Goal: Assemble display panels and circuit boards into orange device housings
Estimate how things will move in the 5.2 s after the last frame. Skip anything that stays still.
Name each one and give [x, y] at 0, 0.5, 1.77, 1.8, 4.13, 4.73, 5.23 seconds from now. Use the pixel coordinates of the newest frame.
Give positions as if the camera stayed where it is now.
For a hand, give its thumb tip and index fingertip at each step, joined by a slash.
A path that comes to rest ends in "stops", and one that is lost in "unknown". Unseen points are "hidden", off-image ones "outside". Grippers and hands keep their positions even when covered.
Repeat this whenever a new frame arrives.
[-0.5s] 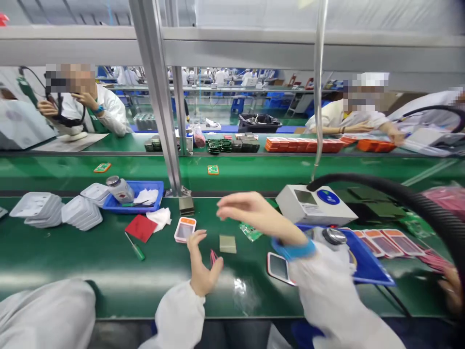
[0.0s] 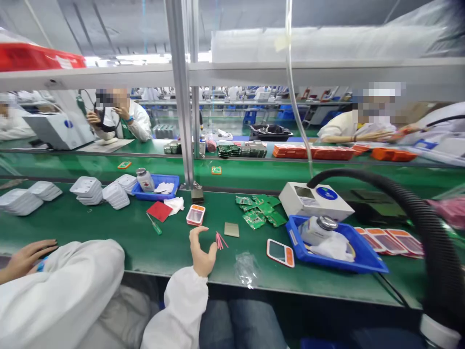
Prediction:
square gray-green display panel: [232, 229] [232, 229] [239, 237] [239, 237] [252, 293] [250, 289] [256, 294]
left hand: [212, 236]/[207, 229] [210, 247]/[206, 241] [233, 222]/[228, 222] [233, 222]/[227, 223] [235, 259]/[257, 252] [236, 261]/[250, 249] [242, 269]/[254, 251]

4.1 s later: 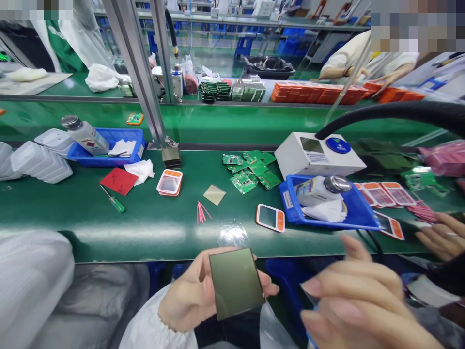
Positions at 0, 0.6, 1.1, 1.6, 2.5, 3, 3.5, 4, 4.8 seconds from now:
square gray-green display panel: [235, 282] [230, 277] [234, 283] [238, 288] [236, 281] [231, 276] [232, 282] [235, 286] [240, 304]
left hand: [213, 285]/[249, 254] [215, 285]/[238, 248] [225, 303]/[244, 248] [230, 326]/[256, 256] [230, 306]/[252, 246] [223, 297]/[243, 250] [231, 300]/[245, 259] [238, 307]/[248, 263] [242, 327]/[256, 294]

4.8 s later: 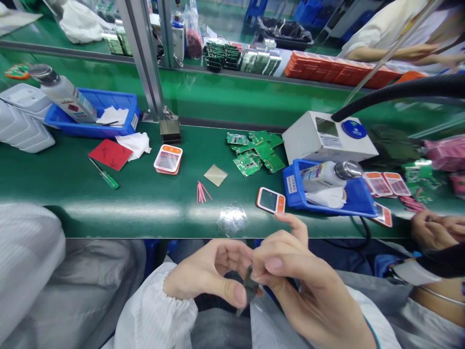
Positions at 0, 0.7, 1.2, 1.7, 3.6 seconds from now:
square gray-green display panel: [247, 287] [221, 250] [194, 221] [187, 211] [252, 230]
left hand: [250, 311]/[260, 274] [209, 252]/[232, 234] [181, 223]/[195, 216] [173, 201]/[192, 192] [241, 226]/[249, 217]
right hand: [270, 266]/[263, 278] [272, 259]/[296, 287] [318, 241]/[337, 250] [267, 259]/[278, 256] [275, 217]/[268, 226]

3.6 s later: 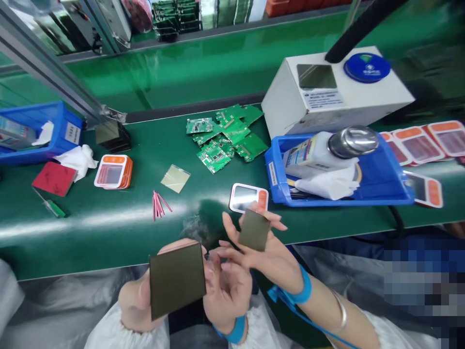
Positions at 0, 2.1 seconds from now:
square gray-green display panel: [177, 279] [105, 273]
left hand: [143, 290]/[189, 249] [63, 280]/[106, 245]
right hand: [243, 230]/[234, 244] [212, 246]/[211, 255]

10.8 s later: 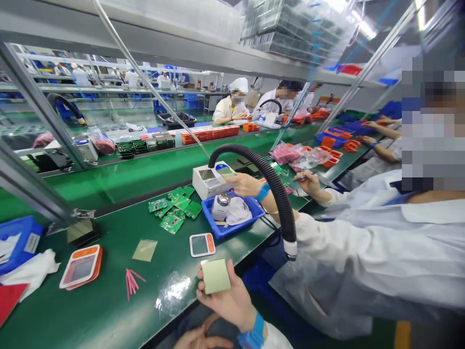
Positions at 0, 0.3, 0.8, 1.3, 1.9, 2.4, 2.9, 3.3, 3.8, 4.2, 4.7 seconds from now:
square gray-green display panel: [216, 275] [243, 276] [275, 289] [262, 289] [223, 304] [287, 276] [297, 279] [292, 278] [294, 274] [293, 273] [298, 273]
empty orange housing with white front: [81, 266] [81, 266] [81, 266] [84, 262] outside [222, 337] [243, 332] [276, 309] [279, 303] [282, 298] [286, 292]
left hand: [203, 323]/[223, 319] [204, 324]/[223, 316] [147, 330]/[160, 295] [97, 257]/[73, 251] [113, 338]/[126, 295] [218, 306]/[228, 301] [236, 298]/[249, 302] [269, 283]/[279, 291] [281, 263]/[290, 266] stops
right hand: [227, 261]/[200, 268] [258, 264]/[227, 262] [288, 274]/[258, 277] [267, 267]/[246, 276] [237, 279]/[197, 284] [290, 272]/[280, 265] [301, 273]/[289, 264] [297, 275]/[286, 265] [300, 269]/[291, 261] stops

